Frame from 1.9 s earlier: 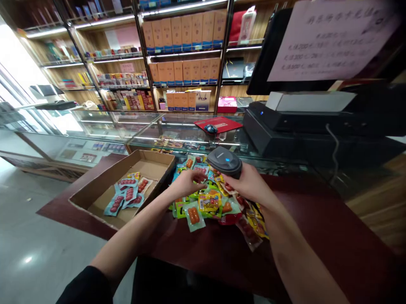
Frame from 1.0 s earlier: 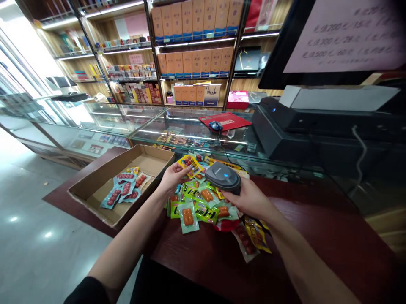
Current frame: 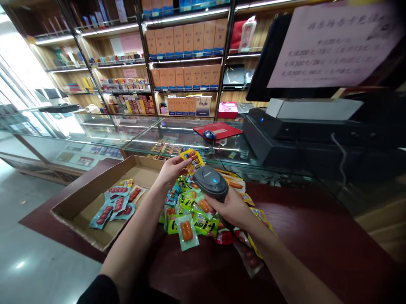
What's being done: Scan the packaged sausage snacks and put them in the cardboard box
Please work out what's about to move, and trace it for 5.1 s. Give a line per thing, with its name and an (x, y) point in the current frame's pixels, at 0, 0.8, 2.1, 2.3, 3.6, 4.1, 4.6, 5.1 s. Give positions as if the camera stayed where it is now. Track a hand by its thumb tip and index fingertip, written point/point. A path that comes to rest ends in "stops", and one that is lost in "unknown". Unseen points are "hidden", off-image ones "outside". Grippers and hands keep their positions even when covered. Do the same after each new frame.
handheld barcode scanner: (211, 182) (212, 183) (223, 175) (225, 174) (232, 172) (205, 184) stops
yellow sausage snack packet: (192, 160) (191, 158) (112, 199) stops
yellow sausage snack packet: hidden hidden hidden hidden (210, 181) (189, 170) stops
left hand: (192, 159)/(192, 157) (190, 155)/(190, 154) (99, 163)/(92, 154) (124, 164)/(121, 156) (212, 181)/(209, 179) (190, 170)/(190, 168) stops

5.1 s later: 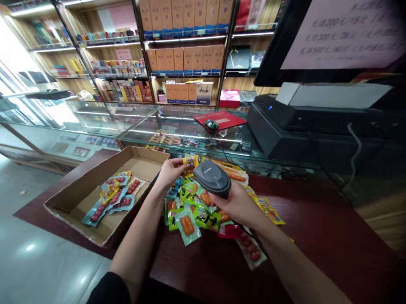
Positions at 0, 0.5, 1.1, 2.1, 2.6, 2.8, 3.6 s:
handheld barcode scanner: (212, 178) (206, 184) (232, 172) (241, 171) (212, 181) (207, 183) hidden
yellow sausage snack packet: (190, 163) (152, 169) (81, 206) stops
yellow sausage snack packet: hidden hidden hidden (216, 182) (182, 166) (182, 164) (188, 167)
left hand: (193, 164)/(193, 161) (146, 173)/(147, 165) (176, 169)/(175, 160) (221, 189)/(220, 181) (182, 164)/(177, 162) (187, 167)/(182, 162) (193, 171)/(191, 163)
right hand: (209, 194)/(204, 183) (200, 201)/(198, 191) (222, 189)/(222, 186) (237, 187)/(232, 178) (210, 197)/(206, 184) (204, 199)/(200, 190) unknown

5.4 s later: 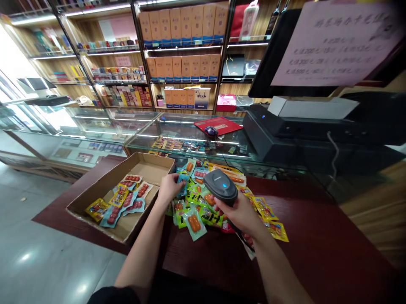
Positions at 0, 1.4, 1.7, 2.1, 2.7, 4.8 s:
handheld barcode scanner: (221, 186) (211, 192) (213, 194) (218, 192) (240, 199) (216, 186)
blue sausage snack packet: (183, 182) (190, 165) (161, 166) (139, 170) stops
left hand: (186, 183)/(185, 182) (193, 164)/(192, 160) (160, 164)/(159, 161) (129, 166)/(123, 158) (214, 204)/(214, 194) (195, 166)/(194, 159)
right hand: (214, 199)/(213, 196) (203, 204)/(207, 203) (204, 205)/(207, 205) (208, 203)/(210, 202) (230, 208)/(229, 210) (208, 198)/(210, 197)

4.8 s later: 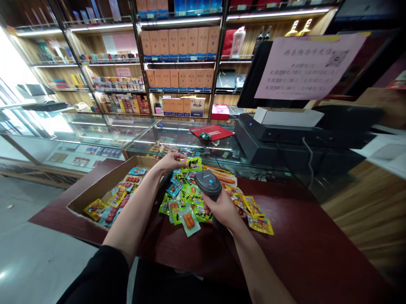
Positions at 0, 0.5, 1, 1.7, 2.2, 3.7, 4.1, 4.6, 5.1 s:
handheld barcode scanner: (207, 183) (208, 184) (208, 185) (204, 188) (216, 188) (220, 195) (206, 189) stops
green snack packet: hidden hidden hidden hidden hidden (188, 189) (189, 169) stops
left hand: (190, 166)/(188, 160) (189, 169)/(187, 164) (189, 169)/(187, 164) (115, 173)/(109, 171) (171, 178)/(167, 174) (191, 194)/(192, 187) (187, 171)/(183, 168) stops

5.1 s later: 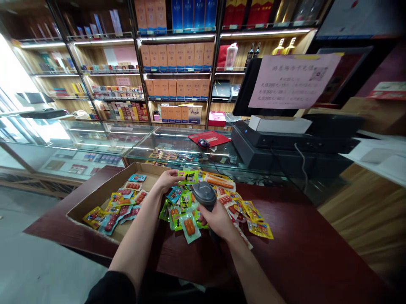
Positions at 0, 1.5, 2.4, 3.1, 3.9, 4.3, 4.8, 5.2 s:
handheld barcode scanner: (204, 195) (225, 196) (234, 196) (224, 200) (199, 201) (201, 200) (202, 200) (200, 197)
green snack packet: (188, 177) (150, 196) stops
blue sausage snack packet: hidden hidden (202, 182) (196, 184) (183, 176) (185, 175) (185, 175) (156, 173)
left hand: (188, 179)/(183, 176) (196, 181)/(192, 179) (208, 186)/(203, 185) (198, 187)/(191, 188) (181, 176)/(177, 174) (183, 176)/(179, 174) (182, 175)/(178, 173) (153, 173)/(150, 172)
right hand: (197, 205)/(200, 206) (216, 204)/(218, 205) (226, 204)/(227, 206) (217, 211)/(219, 212) (194, 213)/(194, 209) (195, 212)/(196, 209) (196, 211)/(197, 205) (193, 207)/(196, 208)

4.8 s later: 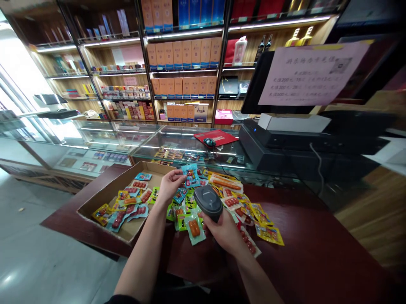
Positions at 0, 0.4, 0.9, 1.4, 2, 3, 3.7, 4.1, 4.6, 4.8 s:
handheld barcode scanner: (208, 202) (206, 199) (203, 194) (228, 200) (247, 204) (221, 201) (207, 196) (208, 196) (205, 198) (200, 197)
blue sausage snack packet: (190, 176) (162, 173) (138, 196) stops
green snack packet: hidden hidden hidden hidden (209, 191) (200, 177) (191, 177) (191, 177) (177, 178) (154, 176)
left hand: (188, 176)/(184, 173) (159, 173)/(155, 172) (151, 176)/(149, 174) (196, 182)/(192, 180) (215, 194)/(211, 190) (197, 178)/(193, 176) (189, 175)/(186, 174) (189, 177)/(185, 174) (174, 176)/(172, 175) (151, 177)/(149, 174)
right hand: (202, 214)/(203, 207) (199, 209)/(201, 210) (194, 205)/(198, 207) (220, 208)/(222, 209) (237, 212)/(239, 215) (215, 211)/(217, 211) (201, 208)/(203, 209) (202, 208)/(203, 209) (197, 210)/(201, 211) (192, 209)/(196, 209)

